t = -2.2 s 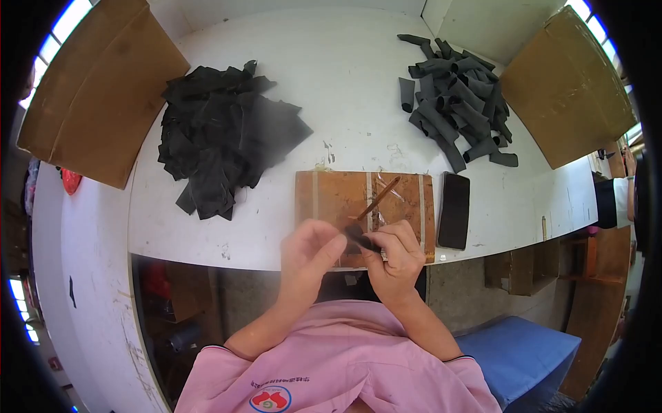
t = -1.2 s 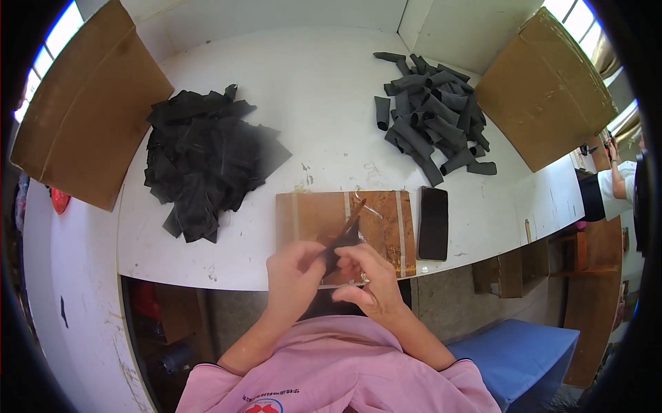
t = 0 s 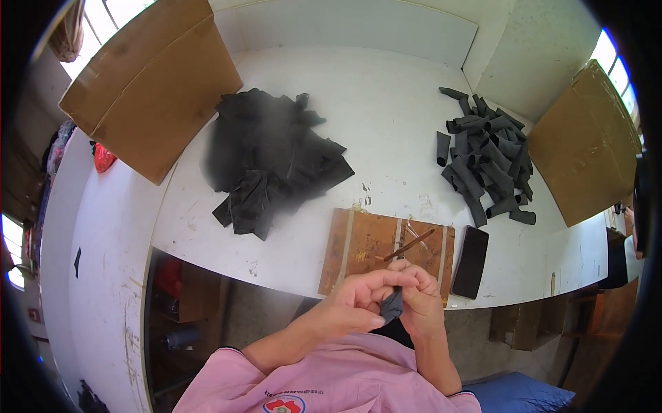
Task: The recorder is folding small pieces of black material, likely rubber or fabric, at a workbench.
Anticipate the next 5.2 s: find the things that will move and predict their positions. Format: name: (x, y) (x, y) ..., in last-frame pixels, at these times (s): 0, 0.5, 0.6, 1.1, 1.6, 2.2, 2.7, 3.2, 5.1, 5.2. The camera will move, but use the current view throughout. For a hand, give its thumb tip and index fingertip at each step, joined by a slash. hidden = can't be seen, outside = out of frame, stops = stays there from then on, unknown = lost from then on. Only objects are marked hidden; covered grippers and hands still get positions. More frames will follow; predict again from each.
black fabric sleeve: (392, 305) (415, 262) (401, 248) (403, 250) (391, 235) (392, 238) (472, 144) (448, 151) stops
bunch of black fabric pieces: hidden hidden hidden hidden hidden hidden hidden (352, 196) (342, 220) (342, 220)
left hand: (388, 319)/(412, 283) (414, 249)/(436, 224) (396, 225)/(424, 205) (410, 238)/(414, 216) (420, 242)/(416, 234) (383, 209)/(392, 220) (333, 174)/(326, 159) (335, 205)/(340, 198) (319, 261)/(325, 247) (319, 262)/(325, 249)
right hand: (406, 285)/(401, 290) (446, 218)/(442, 231) (436, 216)/(431, 230) (412, 233)/(407, 239) (395, 255)/(404, 249) (392, 255)/(404, 252) (472, 180)/(444, 196) (435, 265)/(417, 278) (361, 267)/(356, 264) (360, 267)/(357, 266)

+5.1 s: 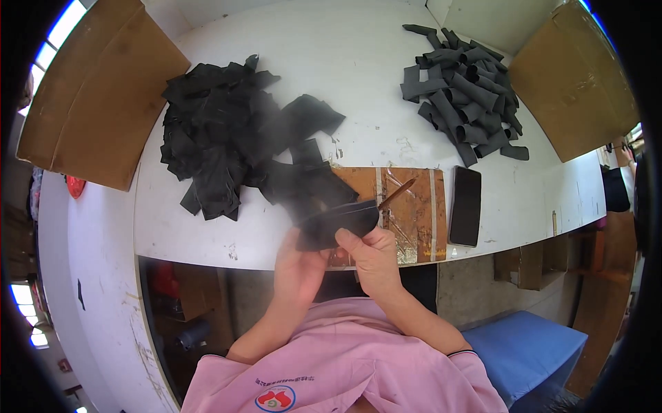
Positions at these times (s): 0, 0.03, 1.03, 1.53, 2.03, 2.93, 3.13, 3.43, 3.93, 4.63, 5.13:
black fabric sleeve: (339, 224) (337, 227) (350, 239) (341, 238) (352, 234) (399, 184) (386, 195) (400, 197) (402, 186) (404, 200) (370, 187)
left hand: (295, 232)/(299, 215) (296, 233)/(300, 217) (340, 264)/(339, 260) (340, 247)/(335, 244) (331, 246)/(329, 230) (365, 173)/(389, 158) (362, 186)/(380, 171) (384, 197)/(393, 177) (417, 213)/(413, 198) (412, 198)/(405, 194) (346, 177)/(357, 172)
right hand: (341, 232)/(336, 229) (340, 233)/(337, 231) (363, 257)/(374, 247) (355, 250)/(358, 240) (360, 256)/(360, 258) (416, 168)/(416, 186) (396, 186)/(397, 202) (401, 192)/(405, 189) (393, 209)/(393, 202) (381, 214)/(382, 209) (376, 212)/(393, 213)

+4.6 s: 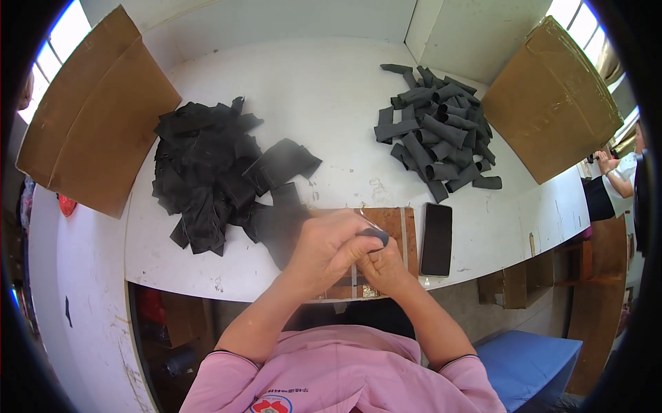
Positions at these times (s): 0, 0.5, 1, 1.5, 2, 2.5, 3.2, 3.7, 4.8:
black fabric sleeve: (372, 237) (340, 228) (358, 231) (439, 131) stops
black fabric sleeve: hidden hidden (266, 161) (278, 158) (286, 151) (349, 288) (375, 240) (375, 235) (393, 272)
left hand: (374, 238)/(369, 234) (312, 223)/(323, 218) (328, 226)/(337, 215) (279, 177)/(272, 164) (278, 191)/(271, 186) (332, 295)/(341, 270) (344, 280)/(342, 279) (329, 270)/(328, 270) (378, 285)/(375, 270)
right hand: (351, 251)/(352, 246) (346, 250)/(362, 249) (350, 251)/(353, 247) (395, 212)/(381, 228) (337, 286)/(340, 285) (361, 278)/(361, 277) (356, 273)/(365, 268) (386, 222)/(393, 220) (385, 282)/(396, 267)

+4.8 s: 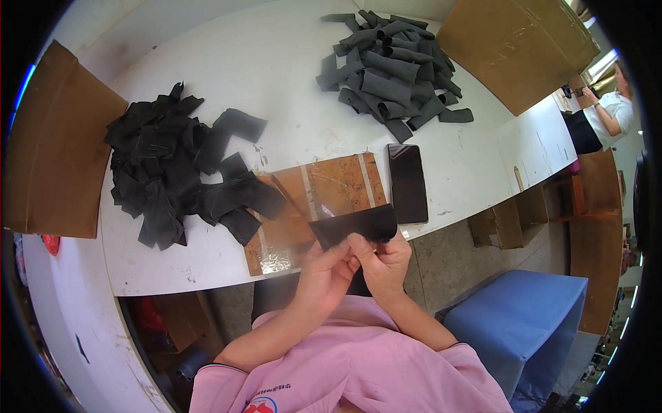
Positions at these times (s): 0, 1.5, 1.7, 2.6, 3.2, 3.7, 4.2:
black fabric sleeve: (354, 227) (335, 242) (321, 233) (307, 233) (307, 246) (270, 290) (291, 174)
left hand: (344, 245)/(339, 228) (312, 247)/(316, 244) (316, 248)/(314, 247) (278, 245)/(273, 231) (305, 243)/(301, 231) (241, 270)/(270, 201) (262, 165)/(278, 149)
right hand: (353, 240)/(362, 220) (353, 251)/(351, 237) (335, 263)/(342, 243) (296, 245)/(297, 254) (316, 244)/(319, 242) (293, 216)/(303, 228) (299, 158)/(294, 176)

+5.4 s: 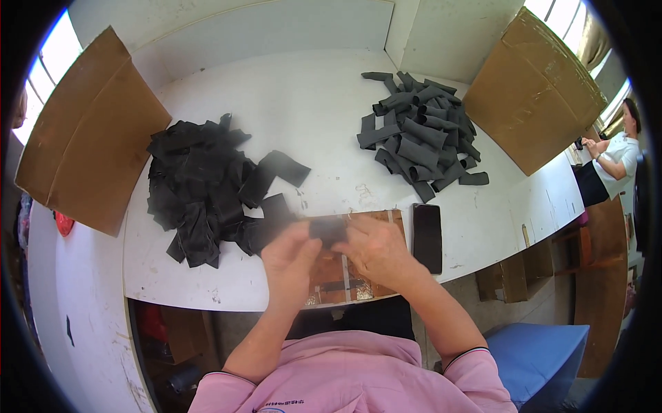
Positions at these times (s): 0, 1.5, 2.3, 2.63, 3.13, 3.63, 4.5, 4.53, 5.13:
black fabric sleeve: (328, 230) (334, 239) (424, 121) stops
black fabric sleeve: (288, 168) (288, 168) (284, 160) (329, 242) (329, 279) (343, 288) (320, 275) (320, 277) (329, 273)
left hand: (321, 244)/(322, 236) (313, 227)/(327, 221) (305, 180)/(298, 176) (293, 264)/(300, 257) (307, 319)/(315, 315) (298, 296)/(304, 287) (315, 301)/(314, 297) (319, 301)/(317, 298) (327, 297)/(324, 281)
right hand: (339, 252)/(345, 235) (339, 253)/(350, 252) (382, 229)/(368, 248) (342, 271)/(328, 283) (332, 283)/(310, 274) (328, 296)/(330, 269) (329, 301)/(333, 289) (320, 305)/(324, 291) (338, 292)/(335, 292)

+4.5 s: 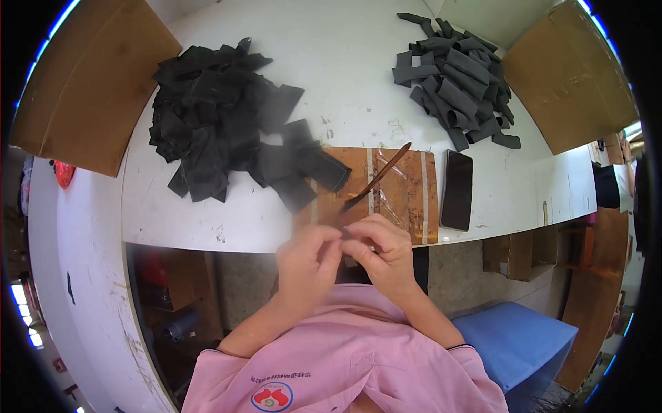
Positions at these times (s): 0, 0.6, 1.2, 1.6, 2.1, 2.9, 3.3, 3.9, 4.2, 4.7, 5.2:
black fabric sleeve: (349, 215) (361, 210) (373, 248) (408, 228) (380, 166) (394, 156) (384, 157) (395, 162) (381, 163) (474, 57) (472, 63)
left hand: (343, 244)/(342, 240) (352, 239)/(351, 220) (373, 266)/(375, 227) (382, 216)/(387, 190) (350, 160)/(366, 148) (378, 163)/(373, 143) (410, 181)/(400, 166) (381, 153)/(394, 143) (353, 147)/(359, 149) (283, 115)/(274, 106) (284, 143)/(278, 139)
right hand: (345, 248)/(351, 233) (368, 234)/(363, 235) (381, 234)/(375, 240) (407, 203)/(411, 203) (382, 166)/(380, 180) (389, 177)/(399, 164) (373, 188)/(387, 182) (379, 192)/(394, 189) (372, 192)/(390, 190) (462, 94)/(432, 114) (359, 224)/(363, 223)

